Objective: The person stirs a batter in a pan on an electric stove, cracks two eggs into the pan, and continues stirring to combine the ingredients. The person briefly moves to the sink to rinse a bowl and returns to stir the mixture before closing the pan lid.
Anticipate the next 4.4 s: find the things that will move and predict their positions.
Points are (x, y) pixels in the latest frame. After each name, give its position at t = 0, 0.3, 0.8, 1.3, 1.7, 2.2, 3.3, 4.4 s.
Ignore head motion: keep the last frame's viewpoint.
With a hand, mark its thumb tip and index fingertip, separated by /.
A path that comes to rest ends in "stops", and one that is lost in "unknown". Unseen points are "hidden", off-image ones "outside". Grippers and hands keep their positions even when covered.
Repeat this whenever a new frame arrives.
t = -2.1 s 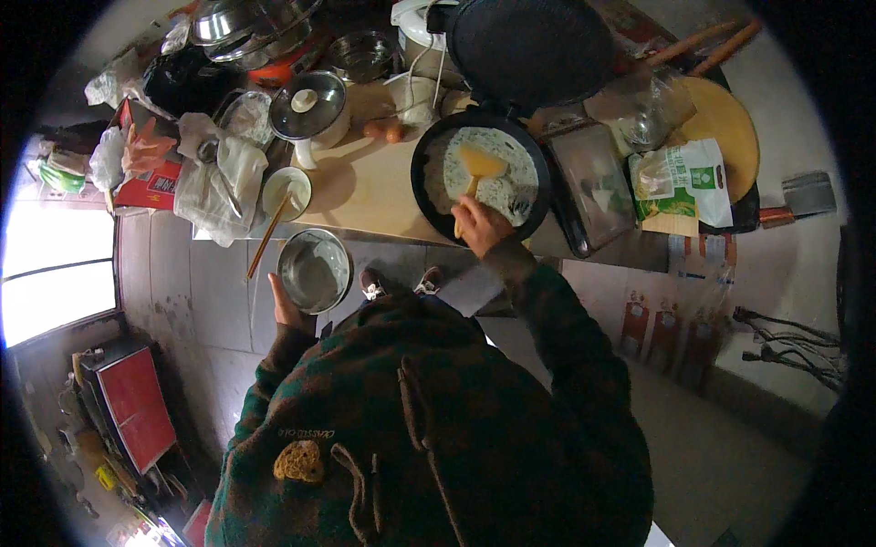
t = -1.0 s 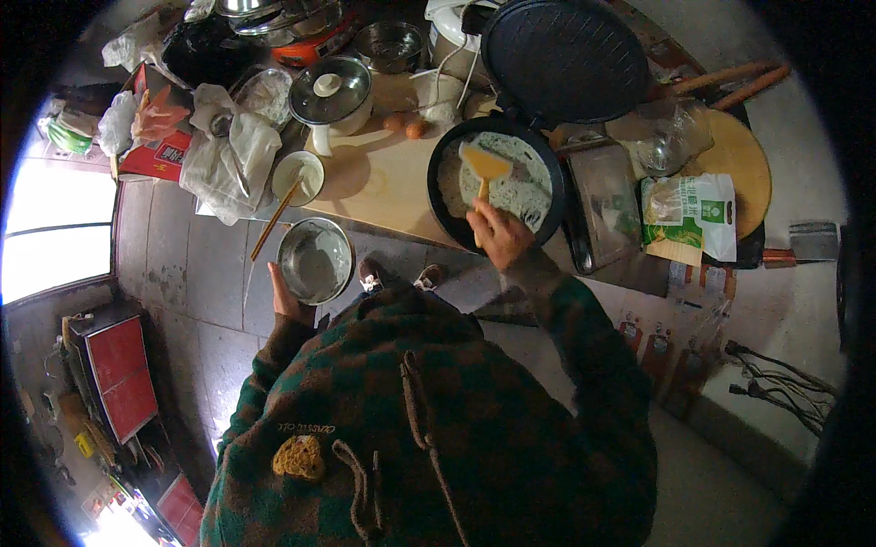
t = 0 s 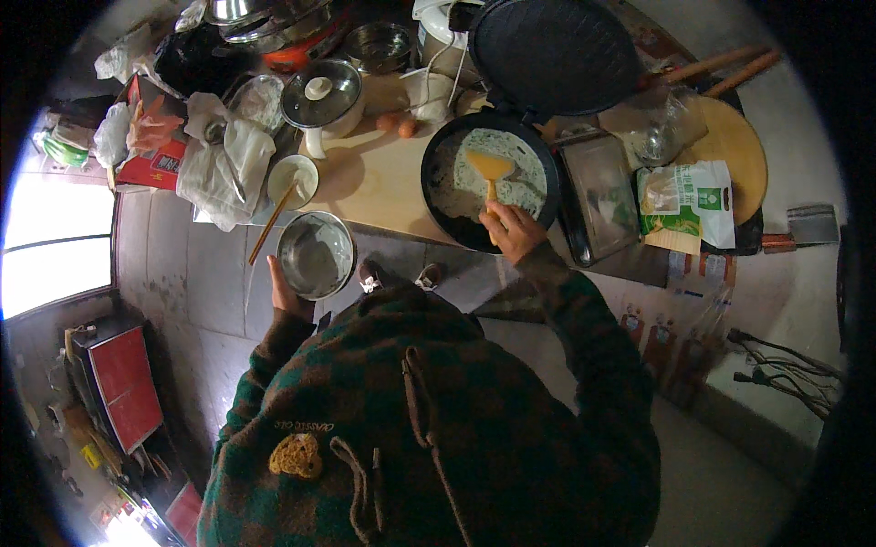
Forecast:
stainless steel bowl: (316, 254) (317, 256) (321, 255) (321, 250) (313, 255) (298, 277) (296, 284) (307, 266)
yellow spatula: (490, 175) (483, 230) (523, 180) (493, 244) (506, 198) (488, 206) (466, 141) (514, 153)
left hand: (269, 258)/(300, 245) (271, 259)/(301, 244) (275, 257)/(307, 244) (274, 253)/(304, 239) (268, 260)/(299, 245) (258, 290)/(284, 272) (254, 297)/(280, 277) (264, 274)/(293, 258)
right hand: (494, 227)/(486, 214) (490, 294)/(482, 282) (522, 231)/(515, 216) (489, 297)/(487, 283) (509, 193)/(511, 182) (448, 174)/(459, 156) (454, 88)/(476, 85) (577, 158)/(569, 163)

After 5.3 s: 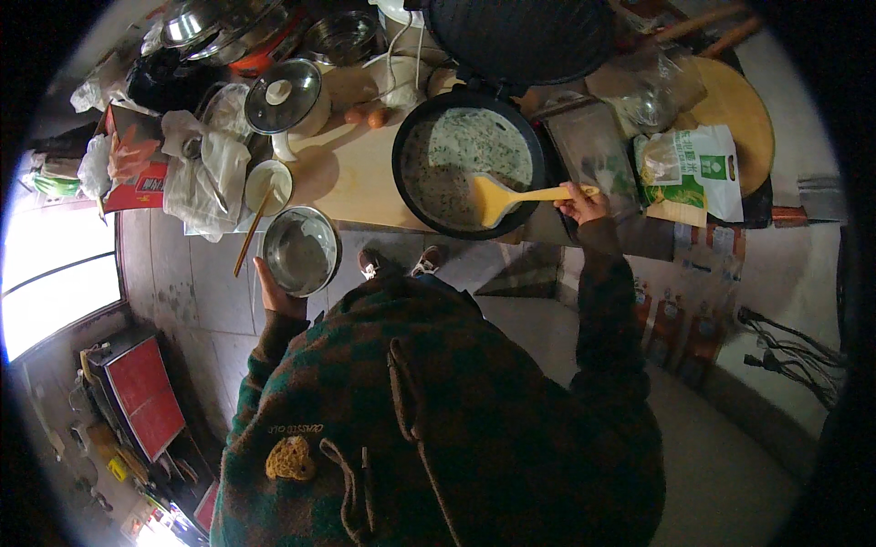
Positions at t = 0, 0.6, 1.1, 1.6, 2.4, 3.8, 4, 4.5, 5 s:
stainless steel bowl: (301, 250) (298, 254) (297, 253) (295, 253) hidden (289, 263) stops
yellow spatula: (509, 198) (504, 163) (524, 146) (505, 148) (504, 204) (444, 210) (442, 209) (423, 200) (478, 157)
right hand: (571, 184)/(563, 185) (559, 126)/(552, 128) (552, 103)/(551, 104) (534, 156)/(524, 150) (515, 252)/(506, 244) (448, 217)/(451, 204) (427, 201)/(431, 182) (401, 181)/(413, 163) (542, 122)/(537, 130)

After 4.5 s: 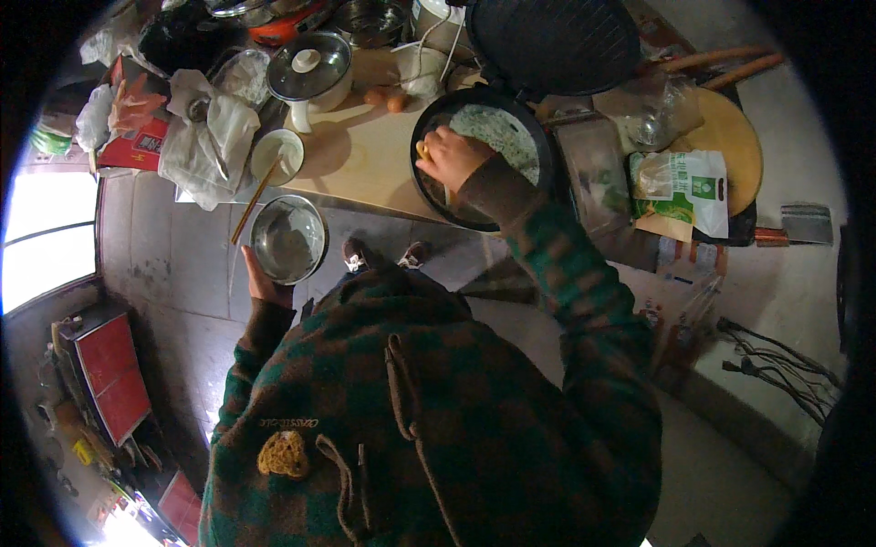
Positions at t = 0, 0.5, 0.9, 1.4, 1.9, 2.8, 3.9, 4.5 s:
stainless steel bowl: (289, 239) (289, 235) (290, 231) (295, 222) (299, 229) (294, 234) stops
yellow spatula: (441, 185) (493, 152) (469, 162) (498, 199) (534, 148) (513, 125) (487, 144) (451, 173)
right hand: (422, 163)/(435, 148) (558, 127)/(551, 135) (531, 183)/(519, 186) (562, 202)/(554, 203) (571, 121)/(570, 122) (566, 110)/(563, 115) (508, 173)/(495, 164) (464, 213)/(459, 209)

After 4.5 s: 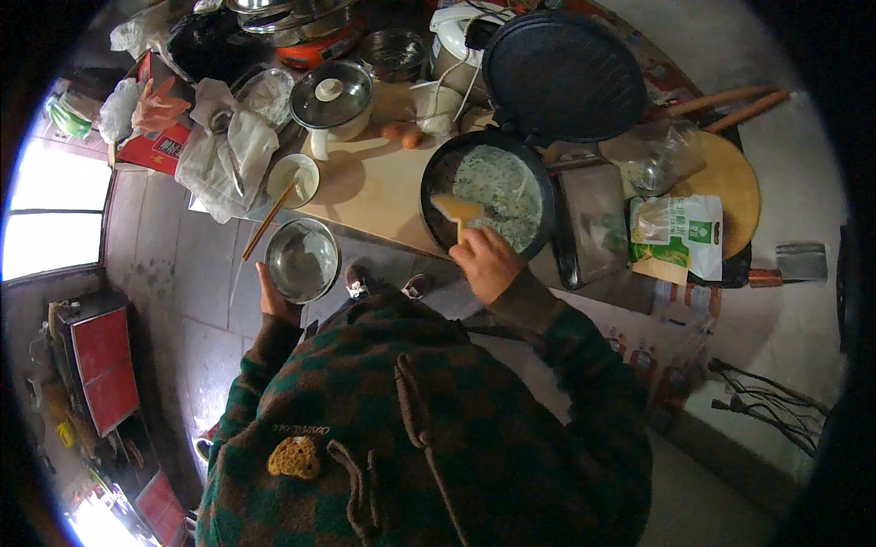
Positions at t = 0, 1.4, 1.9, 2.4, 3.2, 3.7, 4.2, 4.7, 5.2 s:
stainless steel bowl: (302, 260) (297, 259) (294, 262) (302, 257) (299, 257) (299, 264) (289, 284) (291, 283) (321, 251)
yellow spatula: (458, 215) (494, 185) (447, 222) (476, 176) (500, 231) (513, 181) (456, 221) (515, 168) (514, 214)
left hand: (258, 264)/(288, 249) (254, 263)/(284, 249) (250, 269)/(280, 255) (257, 259)/(287, 246) (255, 260)/(285, 247) (257, 268)/(285, 257) (248, 294)/(274, 278) (251, 291)/(277, 276) (275, 250)/(307, 242)
right hand: (468, 254)/(463, 250) (498, 184)/(495, 174) (443, 258)/(440, 249) (466, 212)/(459, 199) (487, 270)/(483, 258) (510, 195)/(513, 185) (414, 185)/(425, 174) (576, 153)/(578, 155) (588, 219)/(583, 223)

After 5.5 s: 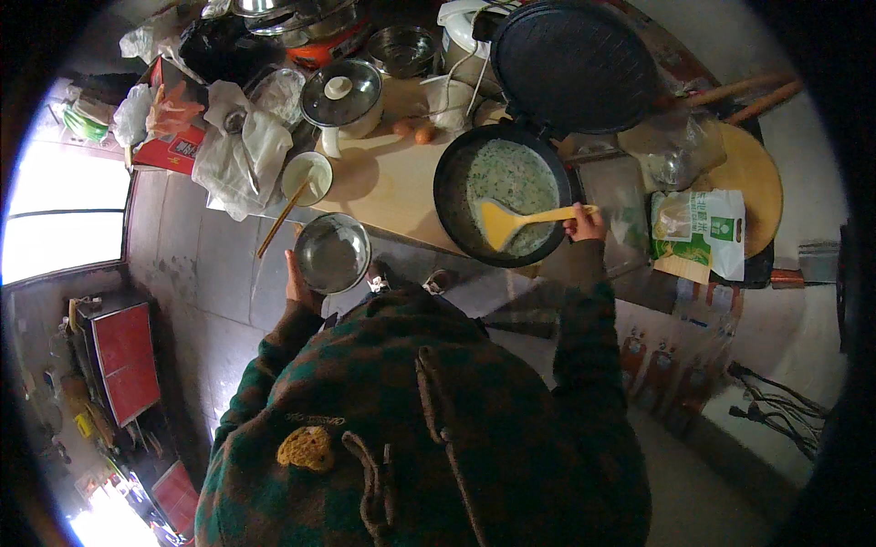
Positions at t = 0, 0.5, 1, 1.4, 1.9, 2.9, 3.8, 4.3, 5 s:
stainless steel bowl: (333, 253) (325, 258) (327, 260) (331, 255) (342, 241) (324, 250) (311, 262) (345, 238) (351, 248)
yellow spatula: (513, 223) (546, 173) (514, 176) (528, 173) (548, 220) (499, 223) (456, 207) (522, 212) (279, 231)
left hand: (286, 253)/(316, 243) (279, 261)/(311, 247) (281, 262)/(312, 253) (284, 252)/(315, 244) (295, 233)/(326, 227) (279, 248)/(310, 237) (268, 266)/(296, 251) (294, 232)/(328, 225) (290, 238)/(329, 227)
right hand: (579, 201)/(577, 205) (591, 142)/(593, 146) (549, 223)/(534, 208) (566, 220)/(554, 206) (577, 272)/(568, 258) (492, 274)/(491, 262) (434, 247)/(436, 241) (590, 265)/(586, 254) (399, 251)/(389, 255)

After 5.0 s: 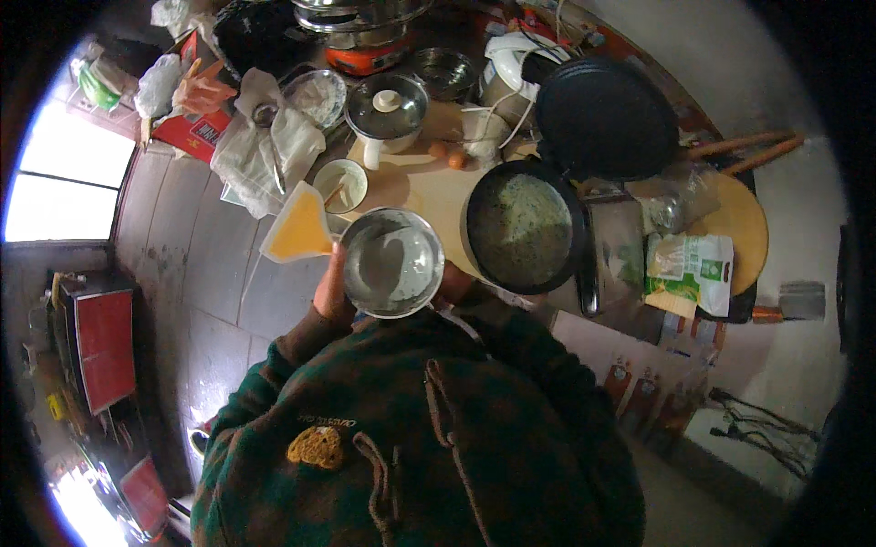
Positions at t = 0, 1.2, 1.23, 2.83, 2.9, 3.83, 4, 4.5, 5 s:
stainless steel bowl: (391, 263) (423, 238) (430, 238) (383, 250) (383, 249) (269, 339) (256, 390) (283, 470) (218, 395)
yellow spatula: (312, 235) (342, 204) (348, 201) (308, 227) (308, 226) (237, 378) (244, 434) (303, 512) (201, 432)
brown egg: (456, 160) (535, 258) (538, 266) (572, 195) (574, 194) (385, 209) (311, 283) (168, 473) hidden
left hand: (332, 245)/(369, 239) (370, 223)/(383, 226) (382, 221)/(393, 225) (338, 238)/(352, 236) (338, 238)/(353, 236) (247, 364)/(256, 351) (257, 415)/(252, 410) (291, 496)/(290, 483) (214, 421)/(208, 413)
right hand: (426, 270)/(415, 273) (485, 254)/(514, 223) (486, 260)/(516, 229) (558, 195)/(576, 184) (559, 195)/(577, 182) (390, 213)/(378, 198) (303, 275)/(301, 275) (185, 444)/(184, 439) (323, 253)/(324, 251)

